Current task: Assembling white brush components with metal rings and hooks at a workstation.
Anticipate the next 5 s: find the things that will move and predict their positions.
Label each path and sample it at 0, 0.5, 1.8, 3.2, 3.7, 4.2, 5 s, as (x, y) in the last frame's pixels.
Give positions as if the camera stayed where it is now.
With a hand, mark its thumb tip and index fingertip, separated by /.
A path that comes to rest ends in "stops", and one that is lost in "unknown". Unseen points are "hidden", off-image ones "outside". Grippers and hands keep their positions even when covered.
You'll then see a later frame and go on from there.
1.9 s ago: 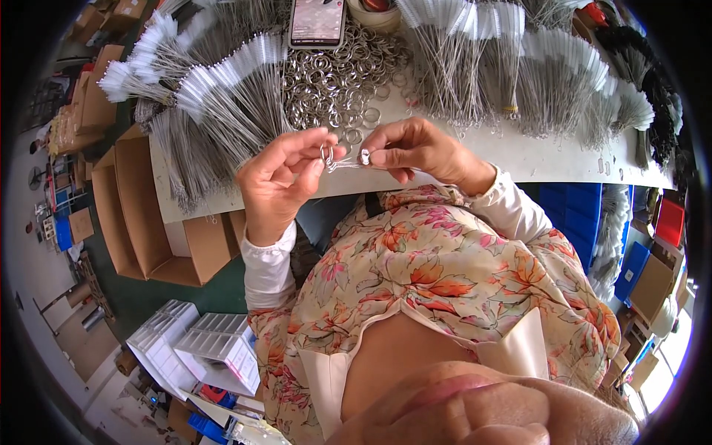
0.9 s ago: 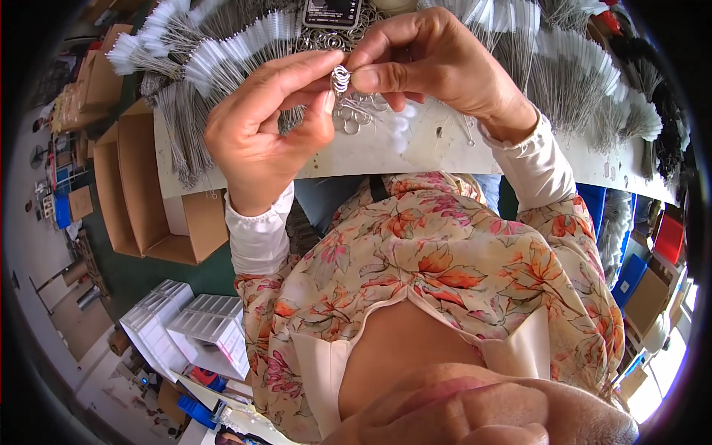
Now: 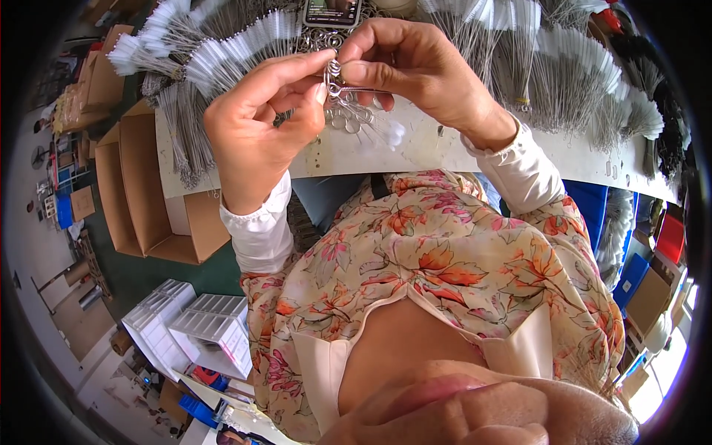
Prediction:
white brush set on a metal ring: (354, 95) (353, 94) (352, 96) (238, 287) hidden hidden hidden
left hand: (316, 88)/(318, 52) (319, 77)/(320, 44) (333, 73)/(344, 62) (218, 282)/(218, 274) (323, 269)/(324, 272) (210, 259)/(206, 253) (216, 27)/(212, 33)
right hand: (349, 69)/(344, 73) (357, 77)/(348, 84) (373, 97)/(361, 93) (331, 169)/(331, 166) (357, 136)/(360, 139) (358, 121)/(357, 126) outside

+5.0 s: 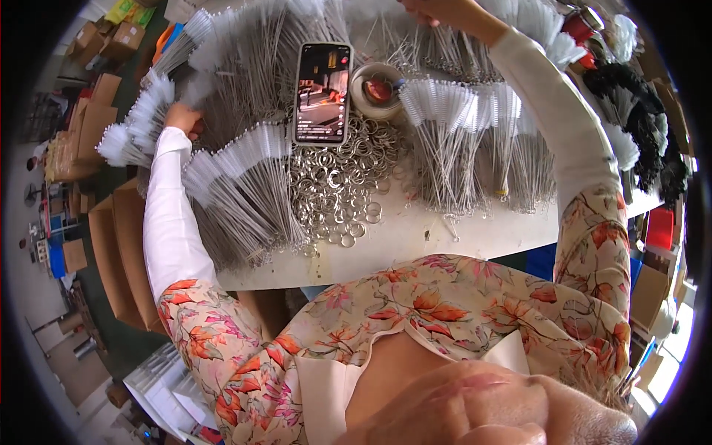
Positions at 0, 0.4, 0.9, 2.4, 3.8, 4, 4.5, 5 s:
bunch of long white wire brushes: hidden hidden hidden (244, 191) (354, 221) (423, 241) (532, 226) (524, 210)
left hand: (202, 113)/(198, 118) (182, 105)/(183, 109) (247, 42)/(238, 48) (266, 217)/(292, 215) (381, 216)/(380, 208) (434, 238)/(439, 231) (429, 270)/(428, 251) (380, 219)/(370, 216)
right hand: (405, 2)/(406, 3) (375, 11)/(387, 10) outside outside (426, 223)/(400, 199) (445, 183)/(418, 193) (464, 249)/(468, 247) (465, 240)/(466, 237)

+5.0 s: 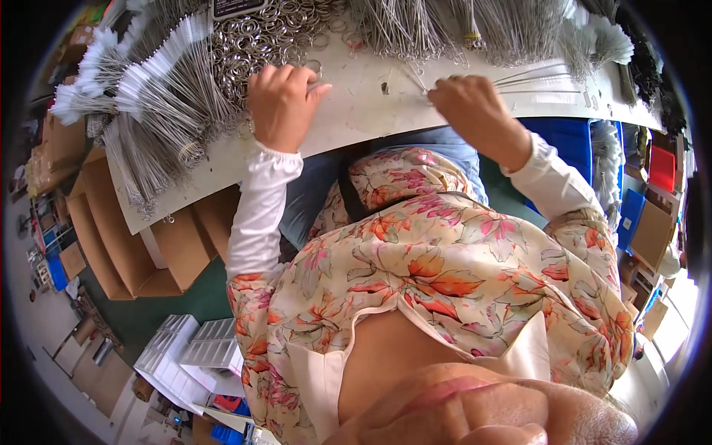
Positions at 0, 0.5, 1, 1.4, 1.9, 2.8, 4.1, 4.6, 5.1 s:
bunch of long white wire brushes: (512, 81) (392, 108) (395, 111) (384, 117) (333, 92) (367, 112) stops
metal ring: hidden (314, 88) (308, 113) (298, 114) (289, 94) (292, 130) stops
few thin white wire brushes: hidden hidden hidden hidden hidden hidden hidden (99, 161) (103, 146)
left hand: (325, 84)/(312, 81) (291, 92)/(303, 82) (301, 110)/(302, 93) (293, 123)/(286, 92) (281, 103)/(271, 70) (200, 52)/(193, 59) (131, 171)/(131, 178) (119, 167)/(120, 166) (117, 161)/(126, 154)
right hand: (440, 99)/(441, 97) (346, 106)/(340, 100) (329, 139)/(318, 129) (314, 135)/(306, 127) (301, 95)/(300, 99) outside outside outside (614, 28)/(615, 33)

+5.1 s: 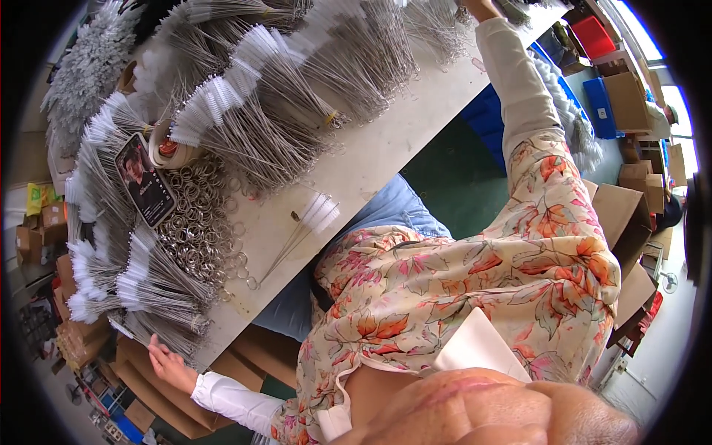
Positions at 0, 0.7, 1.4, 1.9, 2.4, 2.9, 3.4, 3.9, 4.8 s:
bunch of long white wire brushes: (298, 236) (298, 236) (298, 236) (298, 236) (298, 236) (283, 270) (274, 290) (266, 296) (247, 334)
metal ring: (253, 283) (253, 283) (253, 283) (253, 283) (249, 279) (235, 307) (243, 299) (238, 300) (223, 340)
few thin white wire brushes: (133, 337) (177, 278) (285, 223) (326, 249) (375, 150) (281, 271) (262, 291) (263, 299) hidden
left hand: (150, 345)/(153, 335) (222, 266)/(207, 243) (316, 222)/(299, 207) (326, 254)/(311, 246) (255, 281)/(246, 284) (231, 313)/(228, 301) (247, 299)/(222, 294) (231, 302)/(224, 288) (219, 348)/(219, 335)
right hand: outside (275, 77)/(248, 81) (302, 145)/(304, 159) (330, 247)/(336, 247) (380, 150)/(374, 149) (279, 290)/(272, 287) (248, 296)/(251, 292) (247, 291)/(246, 285) (246, 338)/(235, 331)

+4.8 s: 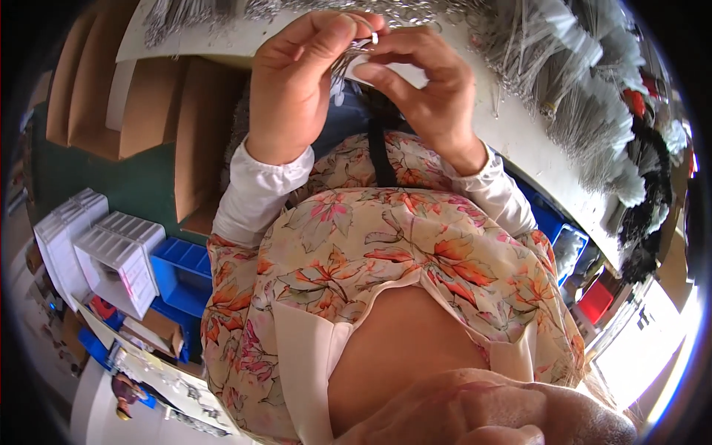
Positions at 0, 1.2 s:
metal ring: (362, 29) (195, 206)
left hand: (331, 25)/(360, 22) (207, 182)/(210, 178)
right hand: (363, 67)/(369, 46) (324, 71)/(314, 79)

